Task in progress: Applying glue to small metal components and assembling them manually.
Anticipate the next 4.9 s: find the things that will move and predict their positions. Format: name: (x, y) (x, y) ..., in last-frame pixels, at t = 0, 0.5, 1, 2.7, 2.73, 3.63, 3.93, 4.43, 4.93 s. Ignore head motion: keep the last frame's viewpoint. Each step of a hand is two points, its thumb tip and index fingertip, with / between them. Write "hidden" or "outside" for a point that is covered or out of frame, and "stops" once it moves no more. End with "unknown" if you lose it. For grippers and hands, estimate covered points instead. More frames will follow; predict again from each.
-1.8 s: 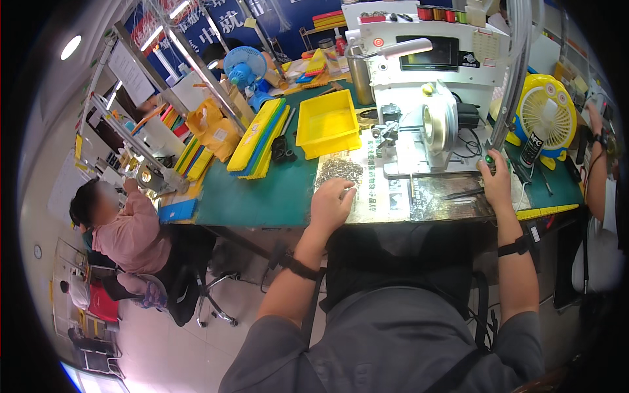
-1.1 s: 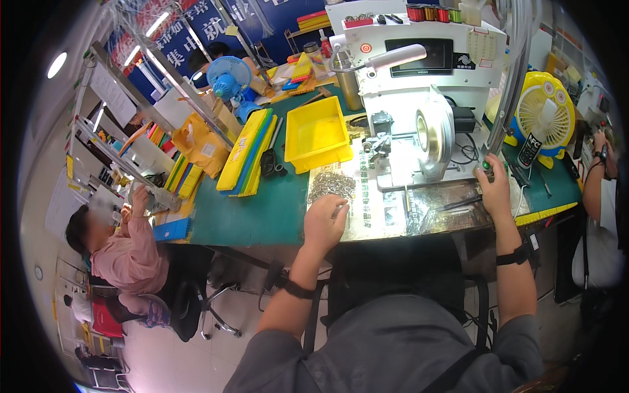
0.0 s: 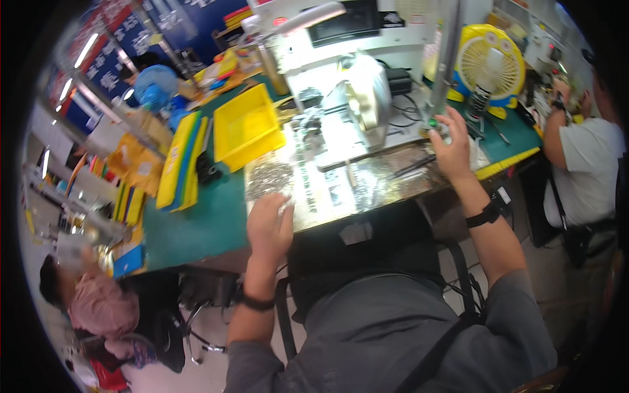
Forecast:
left hand: (294, 211)/(292, 204) (309, 234)/(306, 219) (303, 240)/(299, 225) (304, 133)/(309, 135) (306, 135)/(310, 137) (297, 135)/(298, 138) (251, 114)/(249, 112) (292, 134)/(289, 133) (319, 143)/(315, 152)
right hand: (433, 135)/(438, 122) (386, 217)/(386, 206) (393, 227)/(398, 214) (336, 133)/(331, 152) (335, 132)/(331, 150) (332, 127)/(328, 145) (394, 177)/(390, 171) (327, 149)/(328, 143) (333, 115)/(329, 121)

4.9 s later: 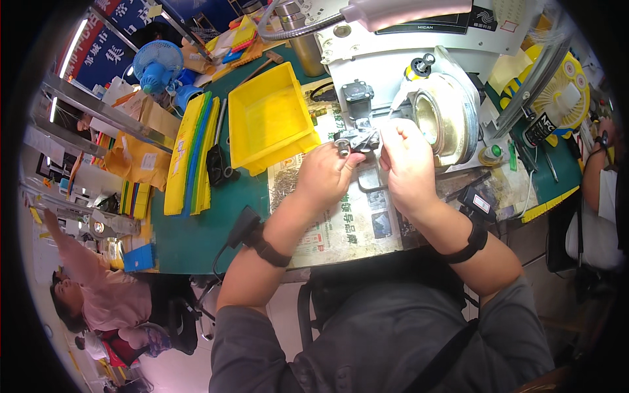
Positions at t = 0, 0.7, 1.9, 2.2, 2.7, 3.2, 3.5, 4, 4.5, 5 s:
white squeeze glue bottle: (563, 101) (563, 101) (563, 101) (563, 101) (563, 101) hidden (557, 174) (486, 147) (480, 144) (482, 141)
thin clear line with small metal fitting: (379, 140) (392, 186) (388, 168) (390, 167) hidden hidden hidden (404, 177) stops
left hand: (361, 156)/(352, 164) (370, 186)/(368, 178) (380, 174)/(380, 170) (383, 174)/(381, 169) (379, 171)/(378, 169) (390, 174)/(389, 167) (395, 169)/(392, 164) (396, 174)/(393, 171) stops
right hand: (384, 128)/(378, 132) (408, 179)/(401, 183) (400, 182)/(400, 170) (403, 185)/(400, 166) (580, 115)/(577, 112) unknown

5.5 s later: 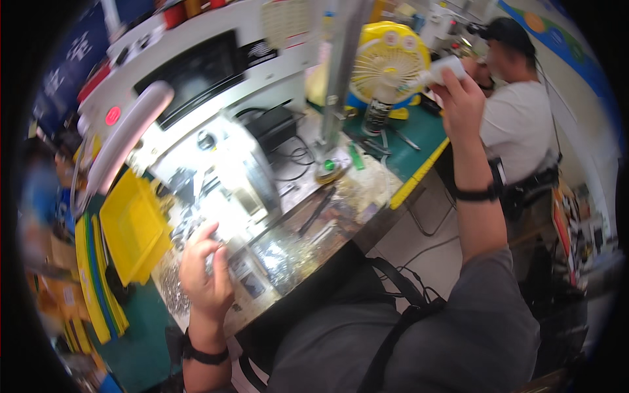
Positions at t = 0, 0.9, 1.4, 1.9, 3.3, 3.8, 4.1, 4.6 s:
white squeeze glue bottle: (440, 72) (395, 75) stops
slim black and silver utility knife: (317, 211) (322, 211) (348, 213) (323, 212) stops
left hand: (221, 247)/(221, 245) (239, 239)/(234, 237) (246, 240)/(243, 235) (233, 244)/(228, 244) (243, 247)/(237, 243) (261, 364)/(256, 345) (276, 349)/(272, 326) (270, 323)/(264, 304)
right hand: (445, 72)/(440, 67) (345, 204)/(339, 191) (370, 202)/(368, 192) (343, 199)/(333, 195) (359, 180)/(346, 184) (337, 231)/(321, 215) outside outside

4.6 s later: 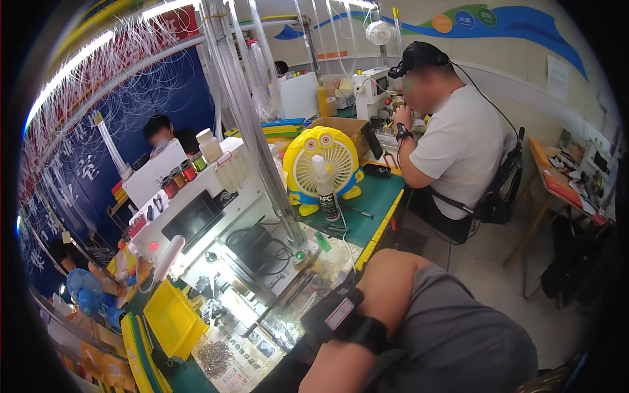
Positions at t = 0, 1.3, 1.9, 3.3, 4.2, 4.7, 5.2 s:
left hand: (264, 357)/(260, 347) (245, 363)/(248, 357) outside outside outside/(255, 385) (267, 387)/(265, 378) (300, 310)/(286, 288)
right hand: outside outside outside outside (289, 246)/(277, 241) (272, 239)/(273, 242) (312, 286)/(310, 282)

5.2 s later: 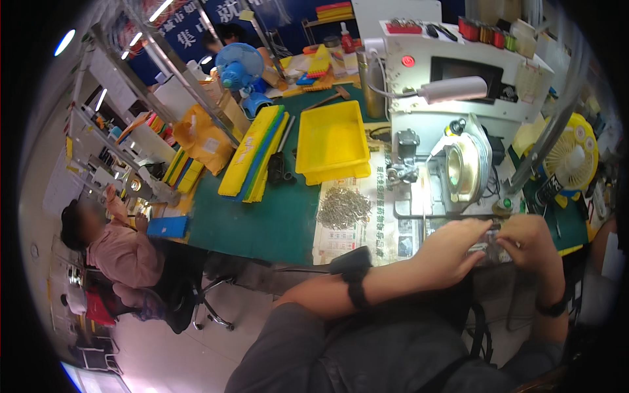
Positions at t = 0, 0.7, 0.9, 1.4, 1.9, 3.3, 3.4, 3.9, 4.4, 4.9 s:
thin clear line with small metal fitting: (493, 236) (498, 232) (505, 227) (487, 229) (452, 217) hidden hidden hidden (437, 247) (443, 249)
left hand: (478, 255)/(488, 225) (482, 252)/(481, 253) (487, 250)/(485, 252) (460, 200)/(471, 208) (448, 204)/(468, 203) (390, 222)/(389, 223) (390, 221)/(389, 222) (388, 226)/(388, 227) (423, 250)/(421, 249) (433, 253)/(434, 249)
right hand: (501, 245)/(504, 241) (508, 222)/(513, 217) (517, 207)/(522, 201) (504, 239)/(503, 233) (471, 237)/(471, 230) unknown

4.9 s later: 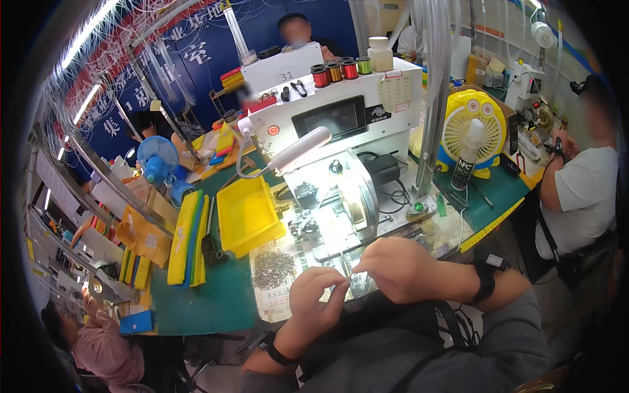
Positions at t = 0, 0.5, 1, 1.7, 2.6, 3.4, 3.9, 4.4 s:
thin clear line with small metal fitting: (351, 276) (357, 288) (380, 303) (502, 238) (501, 220) hidden hidden hidden
left hand: (346, 282)/(343, 279) (349, 289)/(347, 287) (374, 303)/(374, 300) (450, 272)/(466, 243) (446, 268)/(463, 235) (389, 323)/(401, 297) (269, 307)/(264, 296) (271, 308)/(266, 300)
right hand: (373, 279)/(363, 271) (365, 287)/(361, 289) (390, 300)/(384, 306) (502, 239)/(498, 243) (497, 223)/(495, 226) (509, 238)/(509, 235) (351, 313)/(346, 306) (319, 300)/(311, 283)

